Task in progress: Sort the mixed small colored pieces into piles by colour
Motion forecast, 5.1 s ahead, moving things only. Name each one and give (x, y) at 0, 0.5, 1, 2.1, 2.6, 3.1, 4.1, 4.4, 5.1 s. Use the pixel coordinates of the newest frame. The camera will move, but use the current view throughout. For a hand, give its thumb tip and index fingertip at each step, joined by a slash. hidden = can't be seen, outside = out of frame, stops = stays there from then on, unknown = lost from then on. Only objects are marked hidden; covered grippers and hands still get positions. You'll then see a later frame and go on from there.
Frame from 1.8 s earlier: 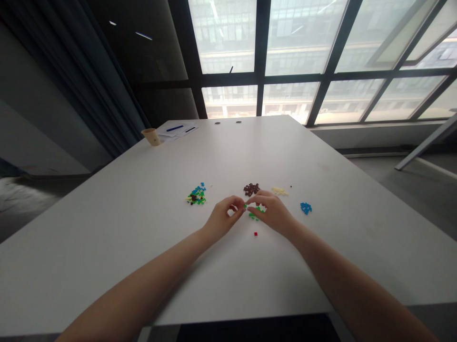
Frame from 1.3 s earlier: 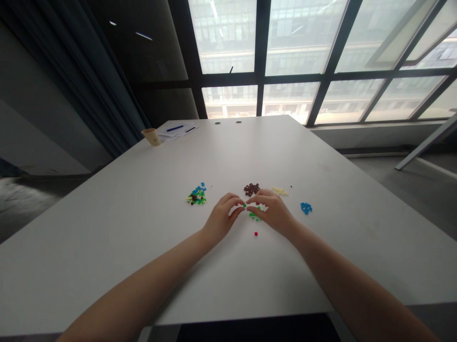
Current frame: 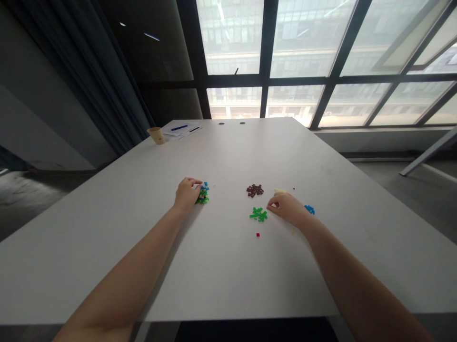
small white brick: hidden hidden (238, 195) (253, 212) (296, 187) (292, 212) hidden hidden hidden
left hand: (200, 185)/(203, 184) (204, 190)/(207, 190) (235, 196)/(238, 193) (254, 214)/(249, 191) (221, 189)/(223, 184) (212, 192)/(216, 192) (210, 192)/(214, 190) (217, 188)/(222, 186) (249, 210)/(240, 193)
right hand: (269, 206)/(269, 210) (268, 206)/(270, 211) (265, 204)/(266, 209) (256, 215)/(251, 216) (298, 188)/(296, 188) (295, 214)/(292, 211) (290, 201)/(288, 203) (289, 196)/(287, 198) (255, 211)/(254, 210)

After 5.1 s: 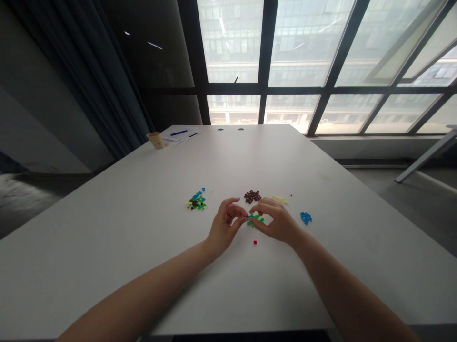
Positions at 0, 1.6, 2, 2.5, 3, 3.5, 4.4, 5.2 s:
small blue brick: hidden hidden hidden hidden (249, 214) (248, 214) (298, 211) (299, 211)
right hand: (253, 218)/(252, 217) (309, 202)/(304, 203) (305, 203)/(299, 203) (298, 202)/(292, 202) (266, 212)/(255, 211) (255, 217)/(252, 215) (306, 213)/(299, 211) (304, 210)/(297, 212)

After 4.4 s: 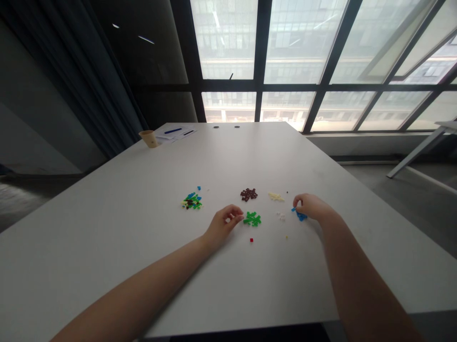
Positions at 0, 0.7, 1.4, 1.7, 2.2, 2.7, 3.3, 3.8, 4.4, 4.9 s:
small blue brick: (199, 188) (199, 188) hidden hidden hidden hidden (239, 211) hidden hidden hidden
left hand: (244, 216)/(242, 218) (212, 193)/(216, 190) (198, 194)/(199, 194) (197, 192)/(201, 186) (197, 194)/(200, 194) (218, 196)/(218, 193) (239, 212)/(234, 202) (240, 214)/(238, 205) (243, 223)/(247, 222) (244, 222)/(246, 219)
right hand: (301, 210)/(295, 209) (299, 208)/(292, 210) (296, 206)/(290, 209) (295, 205)/(289, 209) (294, 205)/(289, 209) (283, 205)/(277, 209) (256, 214)/(251, 219) (247, 213)/(244, 213) (253, 223)/(249, 225) (251, 220)/(248, 222)

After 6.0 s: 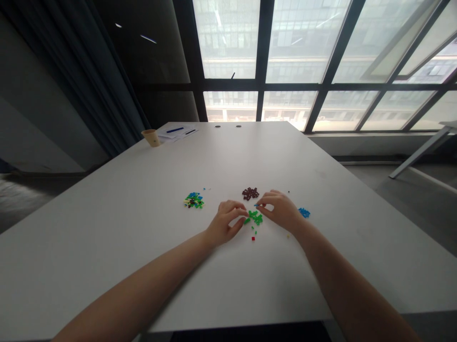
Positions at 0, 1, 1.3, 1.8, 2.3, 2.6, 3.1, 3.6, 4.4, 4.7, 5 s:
small blue brick: (257, 205) (308, 208) (308, 208) (308, 208) (308, 208) (307, 209) hidden hidden hidden hidden hidden
tiny blue brick: (204, 189) (204, 189) (204, 189) (204, 189) (204, 189) (204, 189) (204, 189) hidden hidden (244, 209) (248, 211)
left hand: (244, 220)/(250, 218) (235, 217)/(247, 218) (234, 217)/(247, 218) (235, 217)/(246, 218) (234, 217)/(246, 219) (234, 218)/(246, 219) (196, 189)/(204, 186) (204, 193)/(207, 190) (218, 190)/(218, 192) (243, 205)/(243, 210) (249, 211)/(247, 217)
right hand: (259, 206)/(258, 208) (310, 209)/(310, 209) (310, 207)/(310, 208) (310, 207)/(310, 207) (310, 208)/(310, 208) (310, 209)/(310, 209) (304, 196)/(305, 199) (291, 195)/(292, 199) (277, 196)/(276, 201) (252, 209)/(249, 205) (251, 214)/(248, 215)

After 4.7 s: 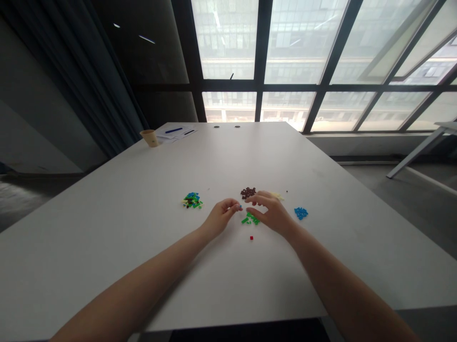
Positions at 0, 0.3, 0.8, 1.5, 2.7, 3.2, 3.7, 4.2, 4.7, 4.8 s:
tiny blue brick: (241, 208) (244, 210) (246, 209) (295, 208) hidden hidden hidden hidden hidden hidden
left hand: (240, 204)/(241, 209) (246, 209)/(245, 216) (244, 210)/(244, 211) (230, 200)/(229, 201) (195, 195)/(196, 195) (194, 194)/(196, 193) (196, 194)/(196, 194) (238, 217)/(241, 217) (241, 213)/(243, 214) (241, 212)/(242, 213)
right hand: (249, 208)/(246, 204) (248, 212)/(245, 213) (248, 211)/(247, 213) (301, 207)/(296, 207) (292, 199)/(285, 202) (291, 199)/(283, 202) (289, 200)/(282, 202) (249, 213)/(242, 212) (244, 212)/(243, 213) (244, 211)/(244, 212)

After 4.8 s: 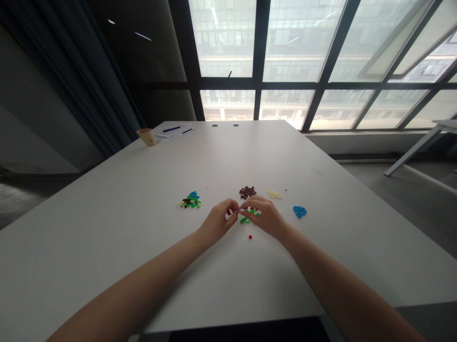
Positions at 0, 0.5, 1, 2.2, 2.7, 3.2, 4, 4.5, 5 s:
tiny blue brick: (239, 211) (240, 208) (292, 199) hidden hidden hidden hidden hidden hidden
long blue brick: hidden hidden hidden hidden (193, 197) (233, 203) (241, 208) (299, 202) (297, 206)
left hand: (238, 212)/(239, 213) (237, 211)/(240, 210) (237, 213)/(240, 207) (193, 195)/(197, 195) (197, 199)/(199, 200) (232, 204)/(232, 201) (239, 210)/(239, 211) (236, 211)/(238, 209) (207, 194)/(213, 190)
right hand: (241, 212)/(241, 212) (242, 210)/(241, 209) (292, 198)/(291, 199) (299, 200)/(292, 202) (297, 199)/(291, 202) (259, 204)/(253, 200) (245, 212)/(242, 209) (303, 204)/(302, 203) (305, 206)/(297, 207)

